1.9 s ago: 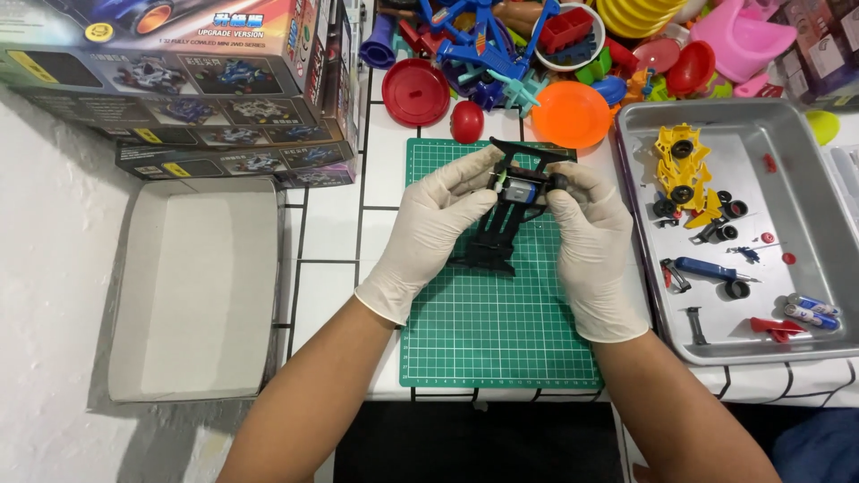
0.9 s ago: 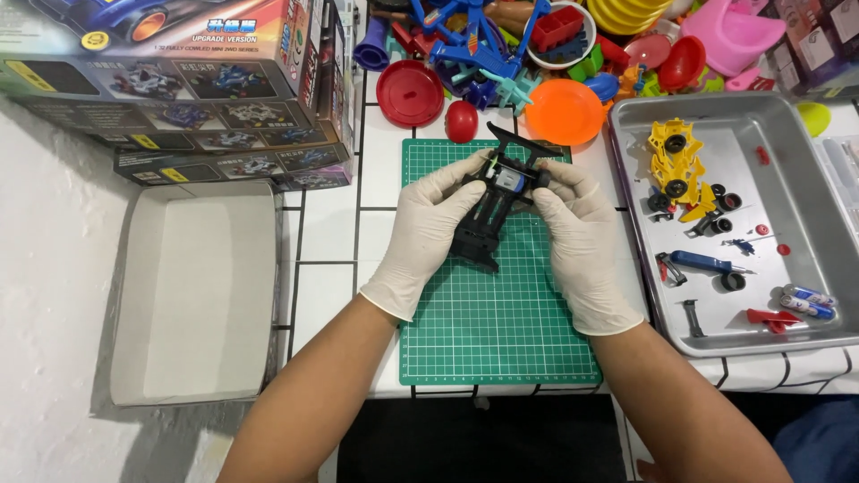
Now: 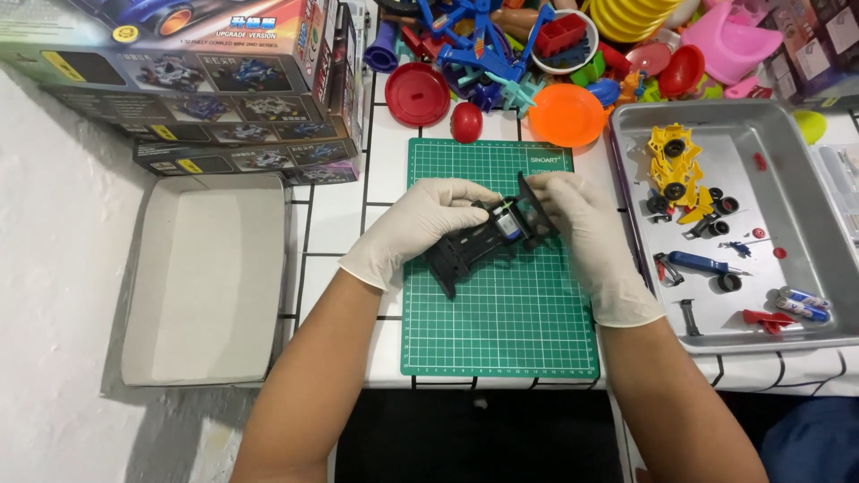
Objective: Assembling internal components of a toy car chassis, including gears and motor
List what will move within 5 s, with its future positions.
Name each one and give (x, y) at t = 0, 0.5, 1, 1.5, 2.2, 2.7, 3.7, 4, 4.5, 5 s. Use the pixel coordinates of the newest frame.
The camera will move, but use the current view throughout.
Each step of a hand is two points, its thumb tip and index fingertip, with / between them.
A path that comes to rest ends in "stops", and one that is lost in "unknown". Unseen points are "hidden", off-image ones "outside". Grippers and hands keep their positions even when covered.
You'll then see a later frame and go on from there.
black toy car chassis with motor: (487, 237) (497, 203) (514, 138) (505, 136) (477, 152) (467, 165) (457, 183) (457, 183) (460, 184) (466, 185)
left hand: (492, 221)/(500, 195) (373, 115)/(436, 119) (505, 197)/(507, 151) (495, 170)/(502, 133) (476, 156)/(485, 134) (457, 143)/(485, 132) (428, 143)/(490, 146) (422, 142)/(489, 147) (445, 147)/(489, 150) (457, 159)/(483, 154)
right hand: (548, 181)/(532, 179) (550, 182)/(546, 175) (542, 182)/(552, 167) (518, 192)/(533, 180) (484, 217)/(502, 203) (477, 232)/(490, 215) (501, 214)/(500, 207) (496, 215)/(498, 209) (496, 216)/(497, 210) (502, 216)/(504, 214)

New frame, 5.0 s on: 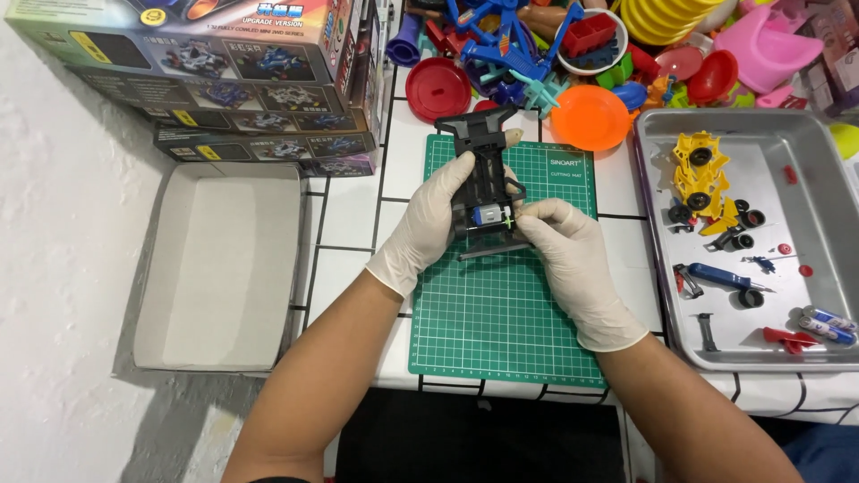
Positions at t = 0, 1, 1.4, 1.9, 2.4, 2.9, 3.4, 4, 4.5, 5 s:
black toy car chassis with motor: (486, 184) (483, 184) (485, 183) (486, 184) (486, 182) (484, 180) (484, 180) (473, 178) stops
small black wheel: (678, 213) (678, 213) (678, 213) (678, 213) (678, 213) (678, 213) (680, 212) (555, 189) (526, 201) (520, 202)
left hand: (478, 157)/(505, 153) (476, 146)/(506, 145) (480, 151)/(510, 148) (481, 152)/(512, 154) (475, 142)/(511, 162) (466, 149)/(507, 167) (464, 147)/(510, 132) (456, 138)/(498, 157) (456, 133)/(496, 152) (464, 135)/(500, 156)
right hand: (520, 217)/(522, 215) (533, 211)/(520, 212) (524, 219)/(522, 216) (525, 217)/(520, 226) (532, 208)/(520, 197) (696, 195)/(689, 173) (671, 219)/(673, 214) (553, 204)/(554, 165) (533, 195)/(516, 185) (530, 197)/(511, 189)

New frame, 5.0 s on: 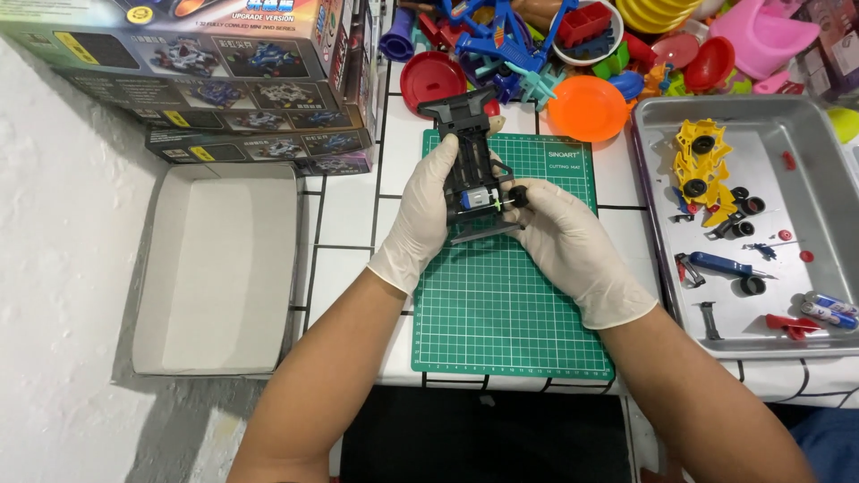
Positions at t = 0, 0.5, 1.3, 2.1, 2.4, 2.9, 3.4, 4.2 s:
right hand: (528, 190)/(508, 183) (529, 192)/(513, 184) (512, 202)/(510, 188) (509, 208)/(507, 191) (526, 198)/(515, 188) (534, 185)/(489, 202) (530, 178)/(496, 201) (518, 182)/(487, 202)

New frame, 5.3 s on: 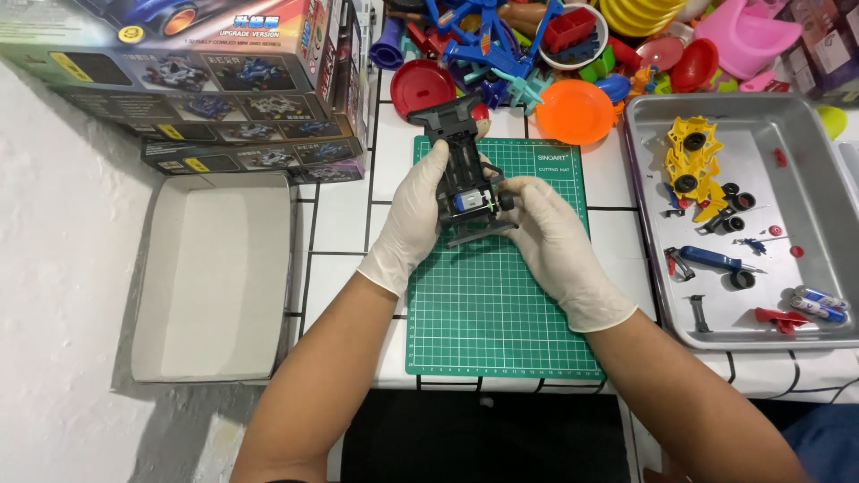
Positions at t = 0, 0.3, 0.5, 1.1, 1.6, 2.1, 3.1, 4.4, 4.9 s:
black toy car chassis with motor: (463, 172) (459, 176) (458, 182) (459, 190) (456, 188) (457, 186) (460, 186) (477, 211) (490, 242)
small black wheel: (506, 200) (497, 207) (497, 211) (501, 216) (500, 213) (499, 212) (501, 212) (506, 245) hidden
left hand: (448, 132)/(484, 152) (446, 146)/(469, 151) (472, 153)/(487, 154) (492, 187)/(490, 177) (487, 184)/(486, 174) (489, 183)/(490, 170) (483, 181)/(487, 168) (504, 207)/(501, 194) (508, 250)/(511, 237)
right hand: (525, 187)/(505, 185) (500, 218)/(502, 185) (501, 219)/(500, 192) (543, 184)/(519, 214) (528, 215)/(526, 177) (530, 213)/(522, 184) (526, 211)/(518, 185) (516, 208)/(530, 165) (504, 224)/(506, 165)

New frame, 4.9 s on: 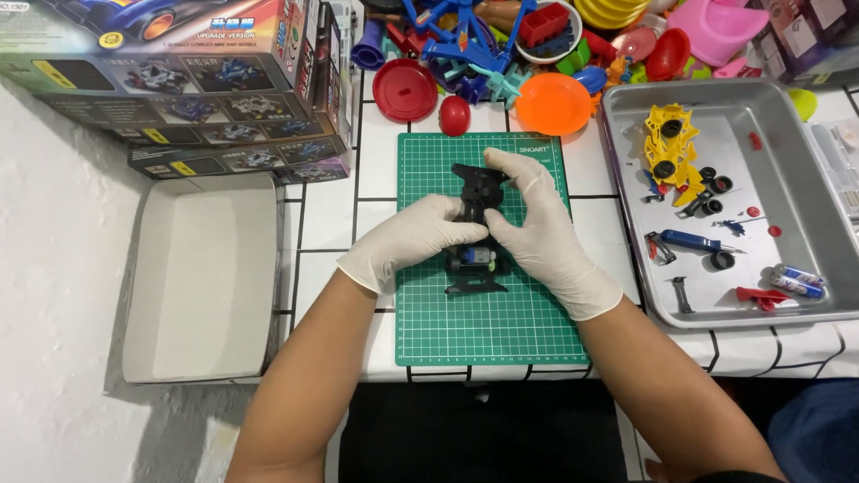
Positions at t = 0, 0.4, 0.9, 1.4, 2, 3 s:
black toy car chassis with motor: (475, 229) (474, 230) (477, 226) (480, 219) (480, 213) (491, 160)
left hand: (493, 237)/(497, 225) (492, 231)/(493, 225) (486, 230)/(486, 209) (484, 224)/(475, 206) (473, 204)/(466, 190) (578, 211)/(574, 180)
right hand: (490, 213)/(487, 154) (491, 213)/(484, 161) (499, 208)/(492, 159) (550, 181)/(544, 173) (709, 169)/(689, 153) (743, 205)/(751, 216)

